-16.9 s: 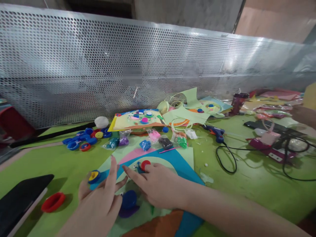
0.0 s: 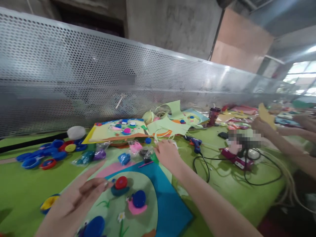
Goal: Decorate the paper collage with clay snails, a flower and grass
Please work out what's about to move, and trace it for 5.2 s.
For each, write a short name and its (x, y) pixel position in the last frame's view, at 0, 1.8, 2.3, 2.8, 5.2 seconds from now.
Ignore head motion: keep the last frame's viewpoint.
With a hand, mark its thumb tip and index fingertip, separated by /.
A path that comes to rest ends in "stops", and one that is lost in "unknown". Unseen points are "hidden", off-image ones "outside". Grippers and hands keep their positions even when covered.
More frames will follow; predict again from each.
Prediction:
right hand: (153, 148)/(156, 146) (107, 216)/(121, 197) (109, 212)/(127, 205) (113, 212)/(132, 203) (110, 214)/(123, 198)

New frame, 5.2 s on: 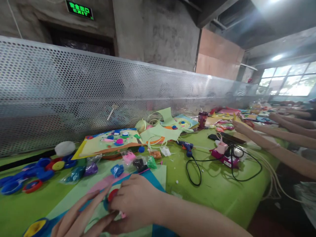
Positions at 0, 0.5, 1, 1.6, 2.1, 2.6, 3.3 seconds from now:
right hand: (102, 231)/(116, 212) (107, 234)/(113, 220) (104, 236)/(115, 217) (104, 228)/(116, 210) (105, 233)/(115, 215) (105, 234)/(115, 217) (106, 226)/(119, 206)

